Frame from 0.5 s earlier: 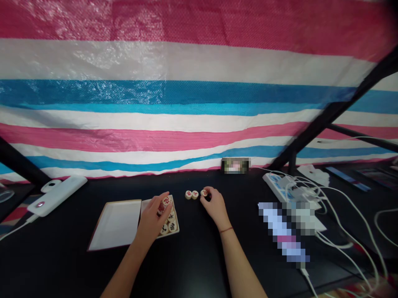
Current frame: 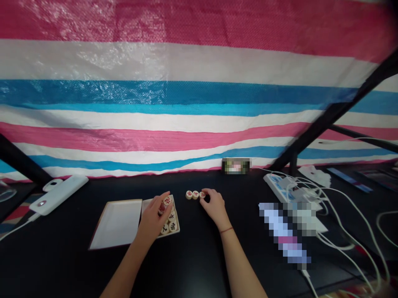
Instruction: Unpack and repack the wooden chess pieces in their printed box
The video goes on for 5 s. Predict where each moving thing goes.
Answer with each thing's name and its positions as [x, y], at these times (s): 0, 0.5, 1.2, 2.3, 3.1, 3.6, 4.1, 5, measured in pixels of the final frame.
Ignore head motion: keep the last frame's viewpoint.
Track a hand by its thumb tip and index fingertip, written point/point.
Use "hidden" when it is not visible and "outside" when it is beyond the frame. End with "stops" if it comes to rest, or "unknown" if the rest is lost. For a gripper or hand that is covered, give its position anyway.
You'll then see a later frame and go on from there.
round wooden chess piece: [167, 200] [168, 201] [203, 190] [201, 193] stops
round wooden chess piece: hidden hidden hidden hidden [171, 200] [208, 186] [208, 195] [207, 196]
round wooden chess piece: hidden hidden hidden hidden hidden [157, 207] [160, 198] [183, 202]
left hand: [169, 203]/[169, 193] [169, 204]/[170, 194] [171, 206]/[173, 196] [162, 201]/[161, 203] [170, 201]/[170, 194] [165, 200]/[163, 199] [162, 200]/[164, 191] [175, 211]/[179, 197]
right hand: [203, 198]/[201, 192] [203, 196]/[201, 188] [202, 193]/[202, 184] [172, 204]/[172, 197] [173, 207]/[171, 197] [206, 191]/[207, 183] [209, 199]/[208, 194] [183, 204]/[178, 193]

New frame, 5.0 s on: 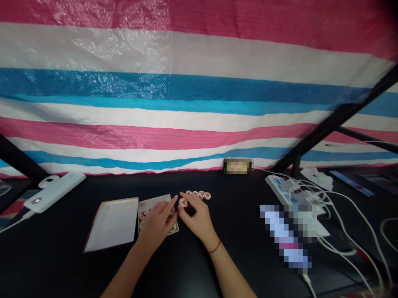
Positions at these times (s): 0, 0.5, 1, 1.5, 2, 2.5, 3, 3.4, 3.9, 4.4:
round wooden chess piece: [183, 203] [207, 194] stops
left hand: [174, 212]/[178, 198] [172, 210]/[177, 197] [171, 209]/[175, 197] [167, 206]/[171, 197] [148, 202]/[149, 205] [152, 206]/[152, 210] [149, 208]/[151, 207] [149, 208]/[152, 206] [150, 209]/[154, 206] [151, 211]/[153, 210]
right hand: [183, 206]/[178, 194] [208, 199]/[204, 192] [209, 198]/[205, 189] [208, 197]/[207, 186] [174, 205]/[166, 202] [175, 204]/[172, 212] stops

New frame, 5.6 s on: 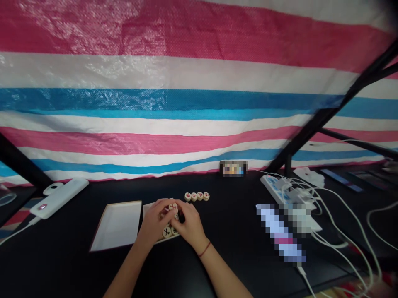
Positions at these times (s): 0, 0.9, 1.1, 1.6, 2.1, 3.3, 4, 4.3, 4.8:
round wooden chess piece: [173, 208] [188, 207] stops
round wooden chess piece: hidden [166, 207] [174, 211] [188, 205] stops
left hand: [173, 209]/[176, 204] [166, 209]/[168, 200] [173, 217]/[176, 204] [176, 218]/[176, 202] [170, 212]/[174, 203] [152, 204]/[156, 201] [158, 211]/[161, 208] [157, 212]/[162, 213] [154, 211]/[159, 206]
right hand: [173, 214]/[172, 203] [190, 209]/[189, 208] [185, 211]/[184, 208] [189, 207]/[189, 202] [188, 209]/[189, 205] [190, 207]/[189, 201] [165, 244]/[171, 207] stops

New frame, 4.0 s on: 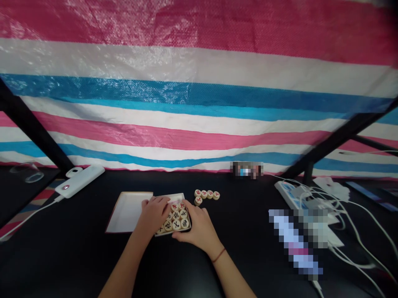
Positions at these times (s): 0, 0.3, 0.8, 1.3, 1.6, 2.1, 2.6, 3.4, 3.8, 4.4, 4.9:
round wooden chess piece: hidden hidden hidden [186, 210] [212, 203] [206, 204] stops
round wooden chess piece: hidden hidden hidden hidden [178, 200] [180, 203] [186, 213] [206, 201] stops
left hand: [168, 204]/[170, 201] [167, 205]/[171, 206] [165, 203]/[169, 199] [187, 210]/[191, 206] [179, 204]/[181, 194] [181, 207]/[184, 197] [184, 216]/[190, 211] [168, 200]/[174, 199] [170, 202]/[175, 200] [172, 202]/[172, 203] [175, 201]/[175, 200]
right hand: [174, 235]/[182, 201] [173, 233]/[181, 201] [172, 235]/[182, 201] [185, 215]/[183, 208] [209, 205]/[209, 204] [207, 207]/[207, 209] [186, 217]/[186, 213] [208, 204]/[206, 200] [207, 204]/[205, 199] [177, 230]/[183, 203] [182, 223]/[186, 200]

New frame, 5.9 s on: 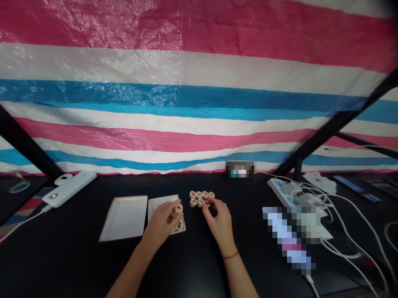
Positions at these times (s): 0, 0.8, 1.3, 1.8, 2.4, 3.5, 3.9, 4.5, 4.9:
round wooden chess piece: [178, 208] [209, 203] stops
round wooden chess piece: hidden hidden hidden hidden hidden [171, 206] [175, 207] [215, 201] [215, 201]
left hand: [179, 212]/[182, 202] [179, 212]/[184, 205] [177, 212]/[183, 207] [173, 208]/[175, 199] [176, 206]/[180, 203] [176, 208]/[178, 207] [177, 209]/[179, 202] [181, 219]/[184, 210] [184, 231]/[186, 210]
right hand: [204, 205]/[204, 200] [209, 205]/[208, 199] [208, 206]/[208, 201] [205, 205]/[205, 200] [173, 235]/[177, 203] [217, 204]/[216, 202] [210, 204]/[209, 198] [214, 202]/[214, 195] [215, 207]/[214, 202]

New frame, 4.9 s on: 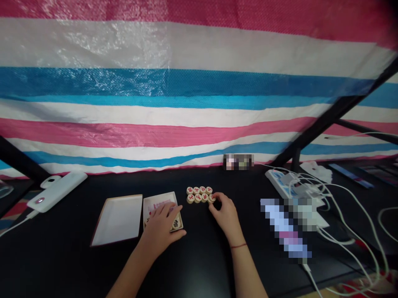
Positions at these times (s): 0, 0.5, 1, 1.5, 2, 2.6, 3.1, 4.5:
round wooden chess piece: hidden hidden hidden hidden hidden [165, 219] [194, 208] [186, 214]
left hand: [181, 229]/[182, 208] [179, 230]/[182, 210] [149, 210]/[152, 213] [151, 215]/[152, 219] [151, 215]/[150, 219] [171, 218]/[167, 217] [148, 205]/[152, 211] [172, 225]/[182, 212]
right hand: [212, 203]/[211, 198] [213, 202]/[213, 196] [172, 205]/[171, 214] [173, 205]/[172, 214] [173, 207]/[171, 210] [168, 226]/[164, 212] [192, 209]/[192, 208] [171, 230]/[171, 225]

